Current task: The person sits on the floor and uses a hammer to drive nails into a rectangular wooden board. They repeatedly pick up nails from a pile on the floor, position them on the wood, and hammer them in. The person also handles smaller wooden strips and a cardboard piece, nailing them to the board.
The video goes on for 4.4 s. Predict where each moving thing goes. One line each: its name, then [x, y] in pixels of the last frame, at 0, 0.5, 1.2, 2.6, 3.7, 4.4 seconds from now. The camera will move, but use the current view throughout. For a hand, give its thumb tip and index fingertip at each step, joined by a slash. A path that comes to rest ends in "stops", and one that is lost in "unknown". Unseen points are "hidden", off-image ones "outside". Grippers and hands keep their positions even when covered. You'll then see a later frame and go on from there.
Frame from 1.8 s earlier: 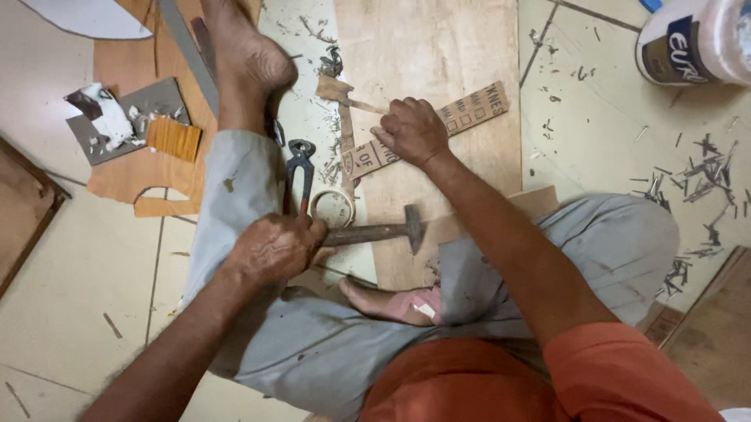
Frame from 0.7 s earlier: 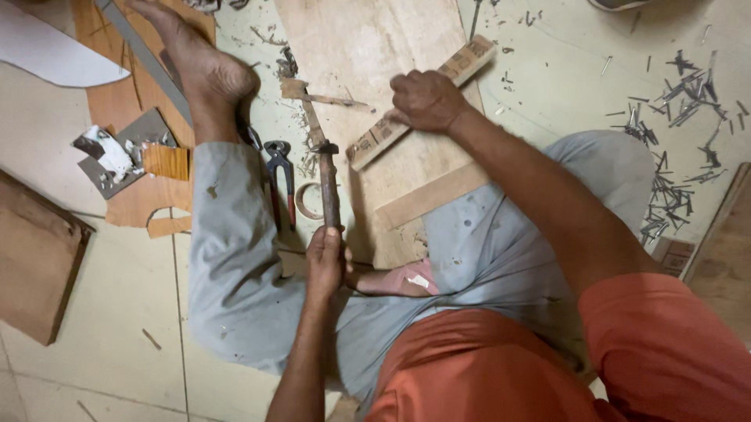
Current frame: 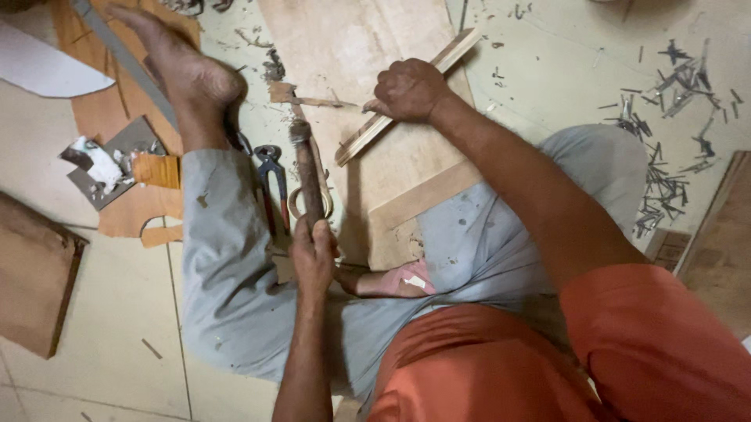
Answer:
hammer with dark wooden handle: [310, 182] [305, 178] [304, 181] [329, 188] [290, 189] [310, 163]
orange laminated wood strip with printed back: [408, 96] [407, 98] [406, 98] [413, 102] [387, 111] [383, 109]
left hand: [322, 221]/[325, 222] [312, 224]/[299, 206] [309, 222]/[312, 227] [329, 218]/[322, 220] [308, 217]/[323, 218] [331, 195]/[336, 198]
right hand: [369, 108]/[390, 98] [369, 111]/[390, 102] [370, 108]/[389, 102] [377, 110]/[395, 106] [367, 141]/[361, 112] [353, 138]/[348, 102]

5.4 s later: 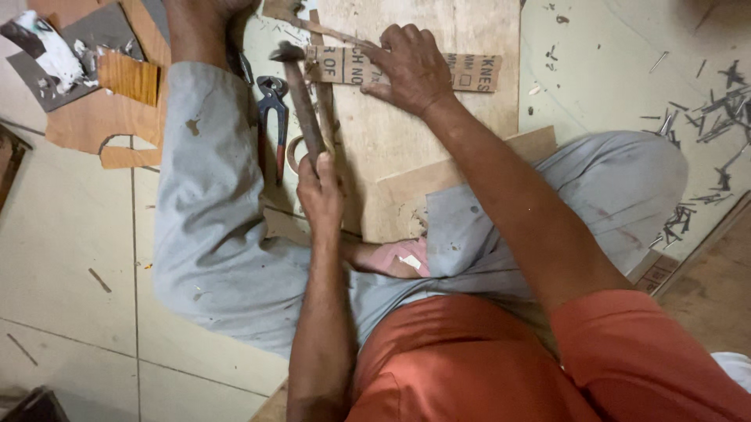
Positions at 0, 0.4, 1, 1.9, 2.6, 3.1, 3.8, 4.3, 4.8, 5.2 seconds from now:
hammer with dark wooden handle: [305, 110] [321, 118] [297, 102] [301, 102] [322, 112] [300, 115] [340, 103] [352, 68] [315, 59] [393, 70]
orange laminated wood strip with printed back: [405, 69] [408, 69] [407, 73] [406, 71] [416, 65] [443, 51] [456, 40] [457, 46] stops
left hand: [324, 154]/[325, 153] [323, 156]/[317, 153] [325, 150]/[312, 145] [325, 153]/[326, 162] [332, 154]/[326, 156] [321, 161]/[329, 168] [345, 149]/[355, 156] [352, 115]/[363, 119] [330, 109]/[350, 121] [384, 112]/[373, 112]
right hand: [366, 95]/[366, 53] [368, 95]/[367, 52] [370, 94]/[365, 44] [368, 94]/[366, 49] [371, 95]/[370, 47] [435, 41]/[435, 40] [431, 57]/[450, 10] [438, 69]/[449, 20] [438, 71]/[457, 24] [437, 72]/[458, 26]

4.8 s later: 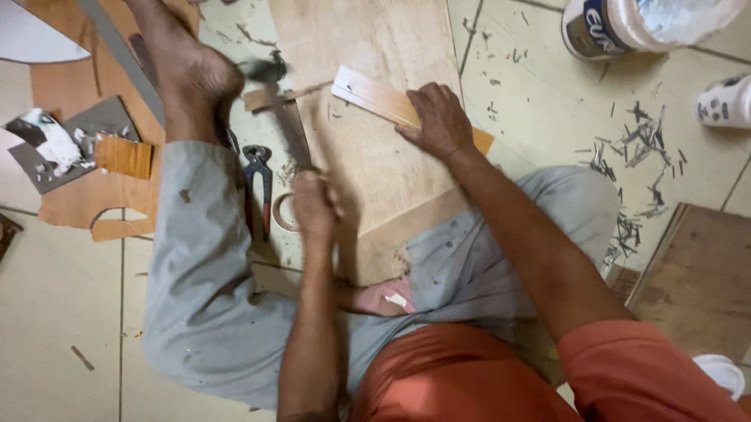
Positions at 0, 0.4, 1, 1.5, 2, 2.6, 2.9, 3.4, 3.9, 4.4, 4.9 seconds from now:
hammer with dark wooden handle: [291, 131] [360, 133] [289, 111] [323, 121] [328, 117] [319, 112] [341, 146] [350, 187] [359, 179] [331, 123] [331, 127]
left hand: [307, 171]/[326, 180] [355, 169]/[346, 170] [311, 175]/[298, 172] [332, 174]/[318, 171] [337, 170]/[317, 167] [331, 186]/[319, 181] [342, 179]/[324, 181] [359, 222]/[366, 233] [373, 213]/[378, 222] [340, 178]/[334, 167] [338, 174]/[322, 172]
right hand: [399, 130]/[410, 92] [399, 131]/[411, 94] [396, 128]/[407, 94] [392, 127]/[404, 91] [388, 129]/[401, 92] [390, 132]/[403, 96] [392, 130]/[403, 96] [364, 130]/[358, 82] [375, 111]/[366, 87] [391, 121]/[401, 77] [390, 121]/[399, 81]

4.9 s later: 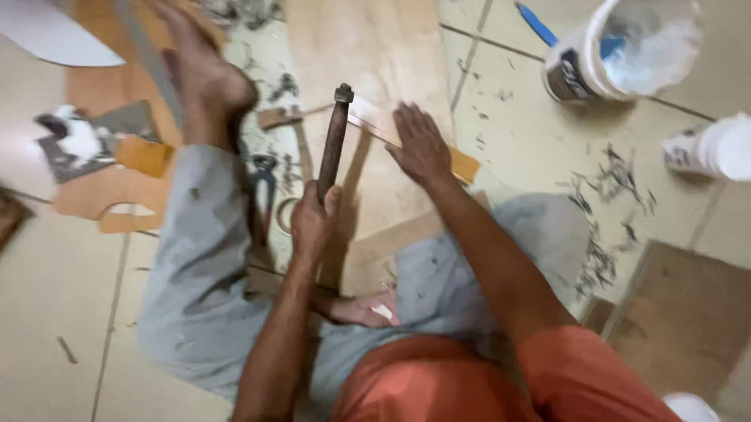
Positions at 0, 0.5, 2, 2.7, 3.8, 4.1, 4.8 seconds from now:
hammer with dark wooden handle: [333, 147] [334, 157] [340, 244] stops
orange laminated wood strip with printed back: [412, 140] [409, 135] [382, 276] [386, 292] [396, 175] [391, 203] [384, 181]
left hand: [335, 189]/[321, 187] [343, 192]/[324, 189] [361, 295]/[346, 239] [364, 308]/[346, 254] [370, 229]/[361, 210] [365, 171]/[356, 158] [357, 193]/[343, 174]
right hand: [388, 145]/[399, 111] [385, 143]/[396, 106] [410, 313]/[404, 274] [408, 329]/[401, 277] [400, 240]/[431, 200] [402, 260]/[427, 218] [411, 239]/[428, 192]

